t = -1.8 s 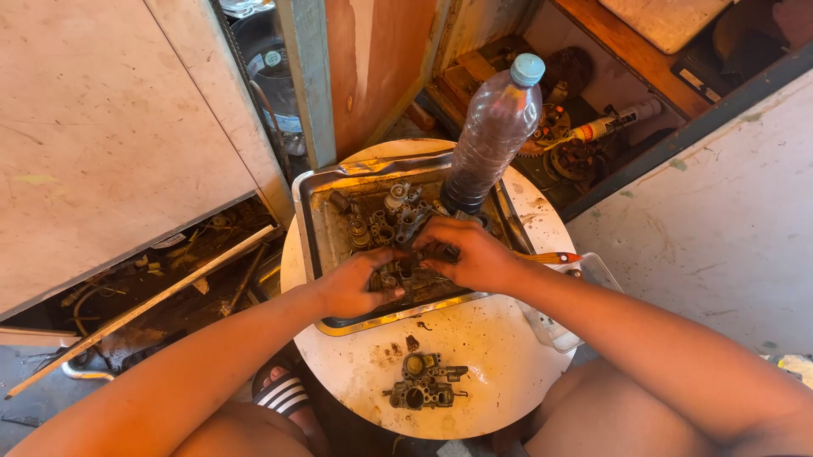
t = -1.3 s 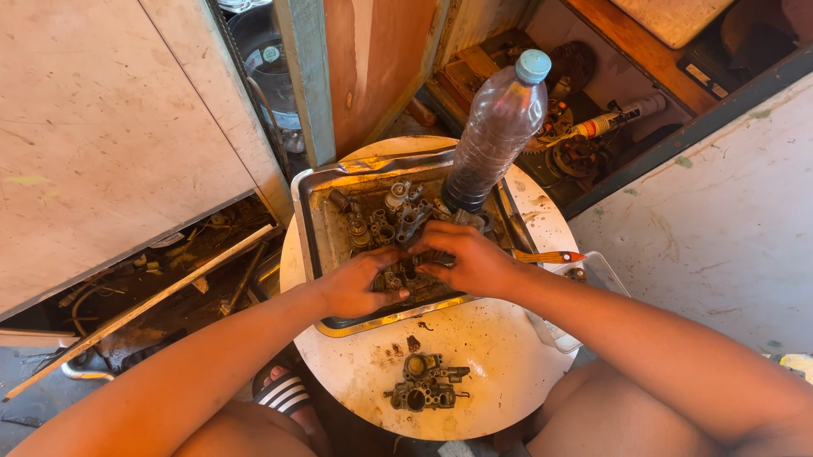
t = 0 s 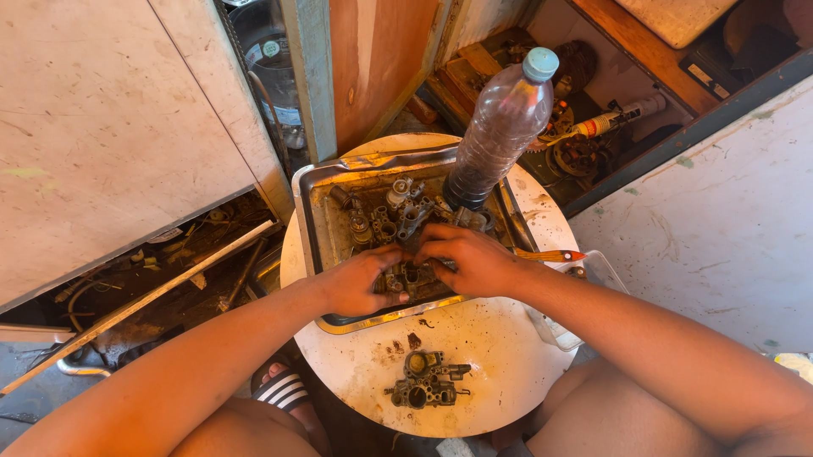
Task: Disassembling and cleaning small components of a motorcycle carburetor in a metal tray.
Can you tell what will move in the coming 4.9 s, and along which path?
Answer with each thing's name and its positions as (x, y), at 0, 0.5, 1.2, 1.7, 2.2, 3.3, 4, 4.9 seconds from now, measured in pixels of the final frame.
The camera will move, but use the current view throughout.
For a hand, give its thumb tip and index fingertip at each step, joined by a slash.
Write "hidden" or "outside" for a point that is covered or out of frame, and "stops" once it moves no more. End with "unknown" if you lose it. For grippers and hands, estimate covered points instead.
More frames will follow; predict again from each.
grimy carburetor body: (399, 275) (400, 286) (401, 285) (418, 241) (400, 244) (387, 280) (386, 284) (390, 286)
left hand: (411, 298)/(413, 263) (407, 309)/(411, 268) (402, 312)/(410, 264) (405, 223)/(402, 216) (385, 222)/(404, 224) (391, 302)/(391, 278) (393, 315)/(394, 270) (400, 314)/(396, 269)
right hand: (432, 262)/(423, 264) (425, 280)/(420, 277) (427, 292)/(417, 278) (410, 284)/(417, 215) (407, 253)/(423, 220) (475, 269)/(466, 261) (448, 284)/(448, 275) (438, 263)/(432, 257)

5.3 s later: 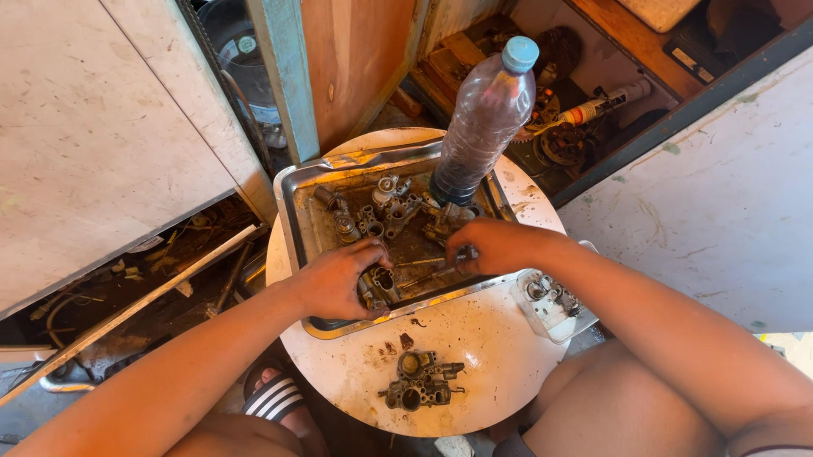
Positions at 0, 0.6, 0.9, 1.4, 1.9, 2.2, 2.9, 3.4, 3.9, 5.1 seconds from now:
dark carburetor with brass fitting: (451, 220) (463, 226) (457, 226) (457, 236) (465, 236) (467, 235) (470, 234) stops
long metal screwdriver: (434, 261) (463, 278) stops
small green-handled screwdriver: hidden (362, 268) (355, 277) (328, 276) (331, 285) stops
left hand: (386, 314)/(380, 270) (373, 341)/(381, 259) (366, 351)/(380, 260) (336, 255)/(331, 233) (308, 238)/(324, 186) (313, 224)/(341, 189) (318, 228)/(324, 198) (333, 197)/(330, 186) (356, 254)/(364, 209) (417, 232)/(393, 161)
right hand: (458, 265)/(451, 265) (464, 239)/(470, 214) (453, 245)/(465, 212) (468, 253)/(473, 227) (477, 252)/(477, 225) stops

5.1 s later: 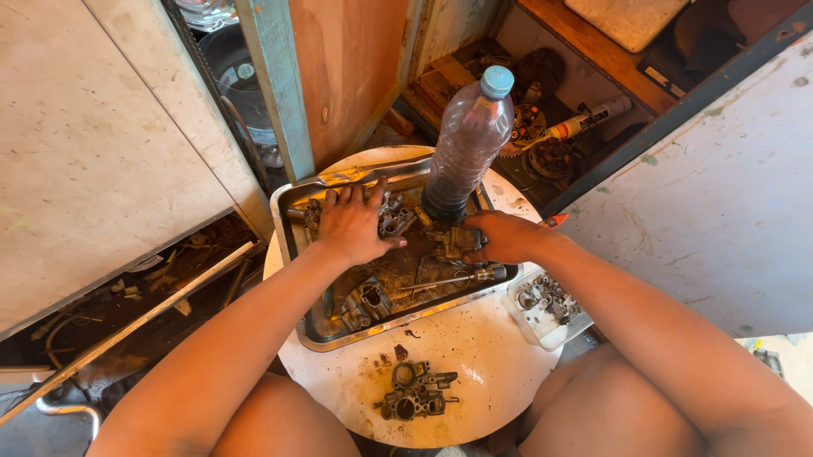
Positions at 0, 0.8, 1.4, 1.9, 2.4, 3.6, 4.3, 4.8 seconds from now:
grimy carburetor body: (365, 303) (365, 303) hidden hidden (402, 234) (438, 254) (400, 258) (378, 251)
carburetor cover with round silver cap: (391, 216) (395, 230) (393, 277) (378, 276) (390, 293) (415, 242) (383, 252) (343, 259)
left hand: (405, 244)/(381, 177) (390, 251)/(385, 216) (406, 305)/(395, 242) (389, 312)/(378, 242) (387, 321)/(396, 265) (402, 272)/(405, 207) (402, 252)/(396, 210) (325, 233)/(365, 199)
right hand: (465, 259)/(463, 233) (444, 297)/(440, 254) (390, 314)/(383, 296) (395, 282)/(391, 247) (398, 247)/(400, 216) (444, 205)/(411, 226) (455, 206)/(409, 229) (388, 301)/(390, 210)

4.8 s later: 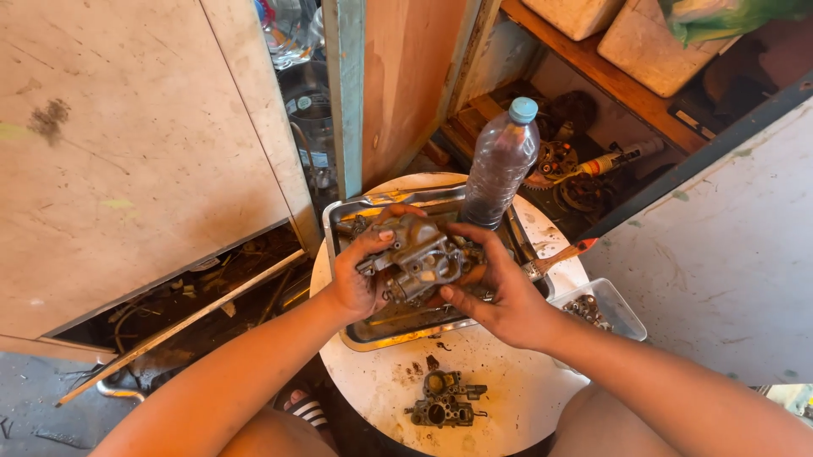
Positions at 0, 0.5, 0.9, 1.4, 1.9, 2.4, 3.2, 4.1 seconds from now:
carburetor cover with round silver cap: (398, 261) (402, 261) (414, 287) (409, 301) (408, 304) (409, 298) (404, 293) (410, 303)
long metal screwdriver: (491, 289) (491, 289) (491, 289) (491, 289) (491, 289) (491, 289) (471, 293) hidden
orange-handled paintbrush: (559, 256) (559, 256) (541, 262) (544, 264) (541, 264) (538, 264) (563, 251) (563, 251)
left hand: (391, 233)/(423, 210) (406, 255)/(435, 222) (419, 323)/(422, 261) (395, 330)/(422, 282) (393, 328)/(423, 285) (402, 332)/(423, 283) (406, 319)/(410, 268) (386, 271)/(391, 241)
right hand: (440, 296)/(445, 219) (443, 309)/(440, 245) (512, 267)/(512, 244) (548, 266)/(542, 238) (508, 282)/(509, 245) (558, 272)/(551, 245) (483, 307)/(481, 299) (493, 307)/(497, 307)

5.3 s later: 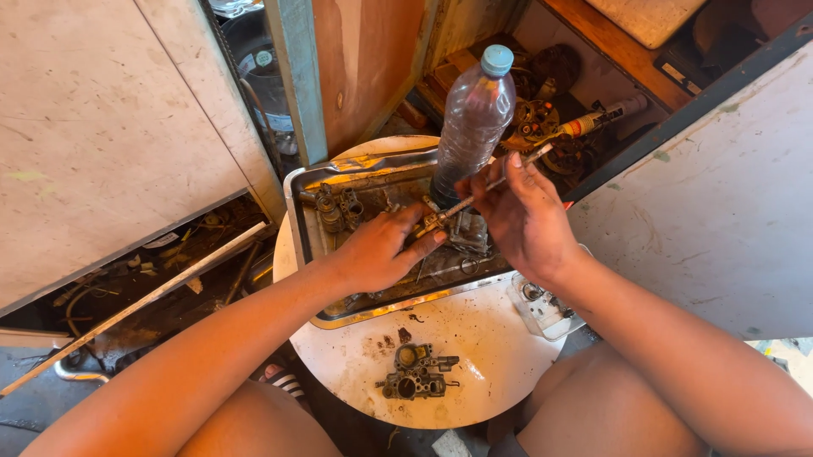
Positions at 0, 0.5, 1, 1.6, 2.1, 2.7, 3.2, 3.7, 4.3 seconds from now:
long metal screwdriver: (480, 192) (485, 231) (596, 191) (454, 230) (446, 244) (447, 228) (440, 229) (428, 243) (425, 238)
left hand: (440, 231)/(435, 218) (459, 250)/(462, 265) (405, 245)/(402, 228) (412, 254)/(409, 230) (420, 262)/(416, 240) (402, 240)/(403, 231) (399, 254)/(397, 238) (401, 260)/(399, 247) (419, 265)/(417, 235)
right hand: (518, 153)/(492, 176) (567, 145)/(554, 209) (688, 123)/(652, 191) (459, 236)/(456, 231) (450, 249)/(446, 256) (486, 231)/(482, 210) (493, 220)/(492, 223) (475, 234)/(477, 240) (438, 236)/(439, 241)

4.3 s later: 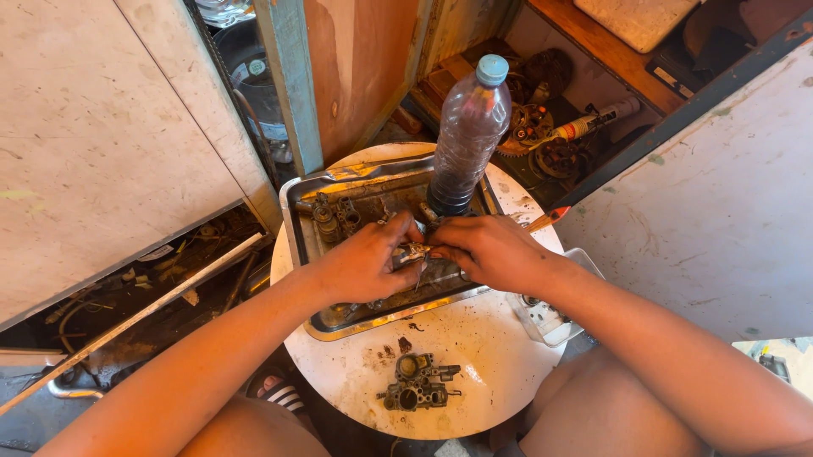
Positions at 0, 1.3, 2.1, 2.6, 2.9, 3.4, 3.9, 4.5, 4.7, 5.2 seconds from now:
long metal screwdriver: (426, 250) (425, 238) (431, 232) (428, 229) (425, 186) (371, 200) (423, 189) (410, 266) (403, 265) (411, 248)
left hand: (420, 277)/(418, 247) (408, 260)/(406, 241) (415, 250)/(408, 237) (395, 242)/(397, 225) (398, 219)/(401, 215) (404, 216)/(423, 199) (355, 201)/(353, 191) (389, 297)/(389, 286) (379, 302)/(385, 294) (359, 287)/(371, 266)
right hand: (439, 247)/(439, 252) (463, 234)/(449, 230) (459, 224)/(455, 211) (470, 218)/(465, 223) (514, 183)/(499, 158) (438, 241)/(426, 203) (494, 196)/(483, 168) (423, 265)/(417, 224) (413, 263)/(406, 227) (423, 239)/(419, 208)

